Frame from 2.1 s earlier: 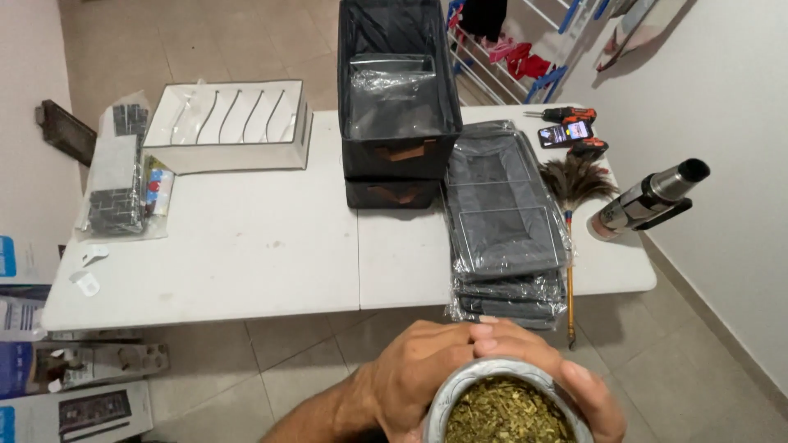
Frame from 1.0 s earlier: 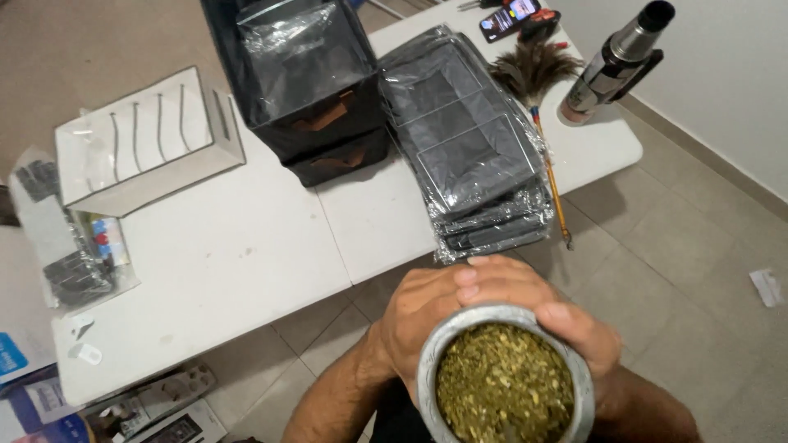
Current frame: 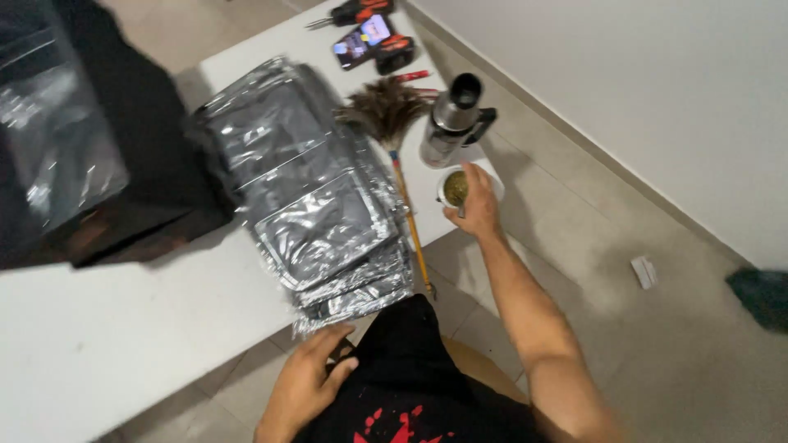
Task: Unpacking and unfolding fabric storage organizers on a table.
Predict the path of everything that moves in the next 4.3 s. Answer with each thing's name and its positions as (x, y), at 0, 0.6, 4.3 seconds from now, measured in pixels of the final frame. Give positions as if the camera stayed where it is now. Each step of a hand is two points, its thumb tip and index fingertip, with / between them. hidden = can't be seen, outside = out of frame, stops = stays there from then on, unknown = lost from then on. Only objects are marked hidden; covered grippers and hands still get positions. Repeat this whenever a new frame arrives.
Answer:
left hand: (357, 360)/(354, 330) (315, 329)/(318, 292) outside
right hand: (446, 210)/(461, 163) (455, 250)/(462, 216) unknown

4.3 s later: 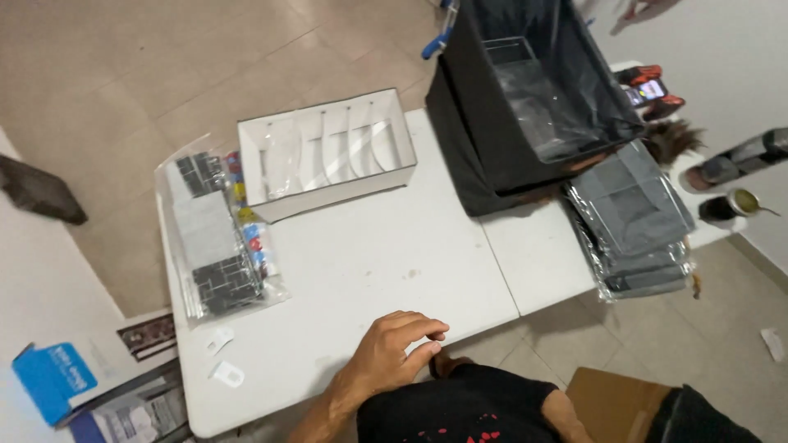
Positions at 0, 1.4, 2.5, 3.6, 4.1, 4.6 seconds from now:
white paper tissue: hidden (652, 238) (661, 243) outside hidden hidden
left hand: (439, 346)/(445, 335) (636, 219)/(633, 222) (657, 240)/(643, 205) outside unknown

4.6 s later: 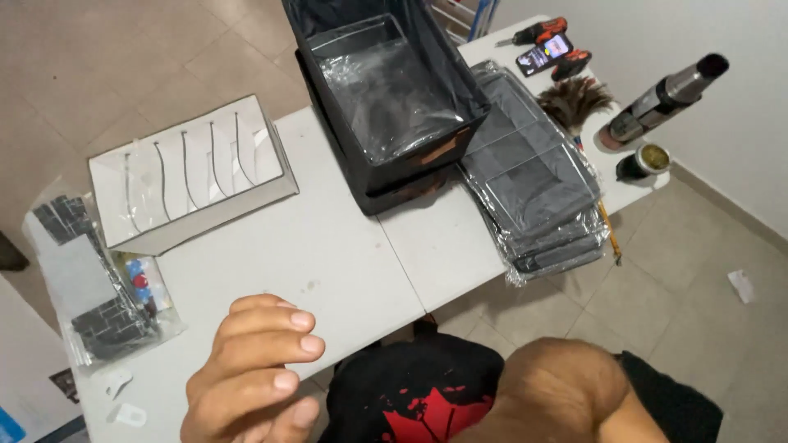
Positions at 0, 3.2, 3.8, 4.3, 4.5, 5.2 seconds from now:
white paper tissue: hidden hidden hidden (489, 387) (485, 417) hidden
left hand: (307, 407)/(290, 382) (304, 331)/(328, 331) (425, 342)/(435, 321) (440, 385)/(451, 366) (436, 411)/(449, 394) (403, 431)/(417, 413)
right hand: outside (370, 383)/(365, 369) (486, 344)/(494, 340) (486, 368)/(465, 369) (479, 419)/(481, 420) (433, 387)/(429, 368)

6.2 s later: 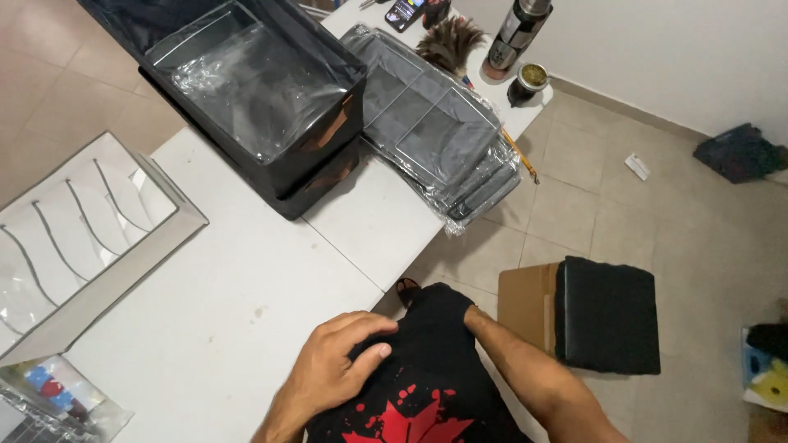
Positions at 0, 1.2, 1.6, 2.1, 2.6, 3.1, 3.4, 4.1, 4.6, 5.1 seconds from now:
folded gray fabric organizer: (421, 111) (421, 111) (423, 101) (493, 71) (396, 121) (261, 362) (257, 360) (248, 361) stops
clear plastic wrapper bag: (421, 111) (421, 111) (423, 101) (493, 71) (396, 121) (261, 362) (257, 360) (248, 361) stops
left hand: (388, 343)/(395, 326) (459, 228)/(452, 218) (465, 229)/(458, 217) (447, 241)/(443, 224) (188, 379)/(205, 291) outside (193, 442)/(198, 440) (273, 428)/(254, 409) stops
right hand: (445, 327)/(434, 318) (470, 170)/(472, 166) (468, 139)/(465, 139) (565, 142)/(567, 140) (585, 144)/(601, 162) (318, 333)/(316, 290) (335, 333)/(337, 292) (348, 333)/(351, 327) (360, 340)/(365, 324) (345, 342)/(360, 324)

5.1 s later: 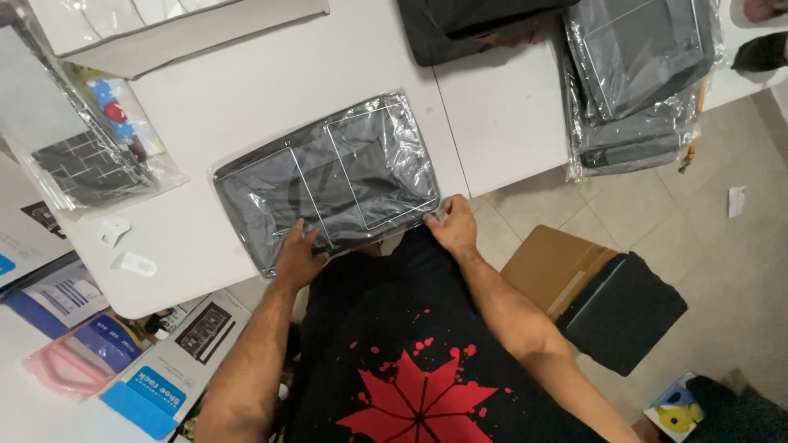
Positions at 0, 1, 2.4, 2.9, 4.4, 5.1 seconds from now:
left hand: (328, 256)/(317, 230) (339, 261)/(331, 230) (352, 253)/(354, 219) (354, 255)/(355, 221) (364, 255)/(358, 220) (249, 226)/(236, 226)
right hand: (425, 218)/(447, 209) (425, 212)/(439, 190) (427, 193)/(431, 193) (430, 175)/(454, 151) (427, 123)/(426, 114) (431, 141)/(425, 142)

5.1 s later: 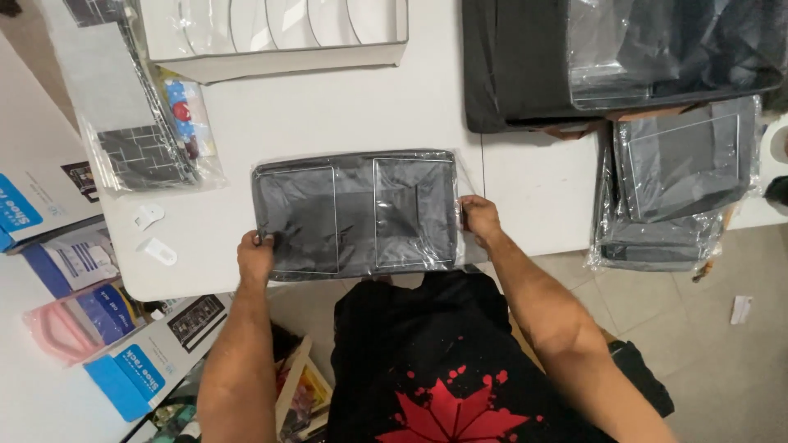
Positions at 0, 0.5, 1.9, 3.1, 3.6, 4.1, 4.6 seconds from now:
folded gray fabric organizer: (356, 214) (359, 223) (354, 230) (415, 220) (605, 243) (425, 230) (384, 224)
clear plastic wrapper bag: (358, 214) (359, 223) (350, 232) (338, 199) (315, 212) (253, 215) (253, 215)
left hand: (269, 236)/(257, 232) (264, 247)/(261, 247) (263, 246)/(266, 244) (237, 231)/(241, 229) (226, 261)/(228, 258) (291, 229)/(286, 212) (258, 238)/(259, 234)
right hand: (461, 201)/(455, 200) (457, 190)/(446, 194) (427, 235)/(430, 220) (519, 217)/(523, 217) (764, 287)/outside (541, 234)/(546, 226) (484, 208)/(489, 210)

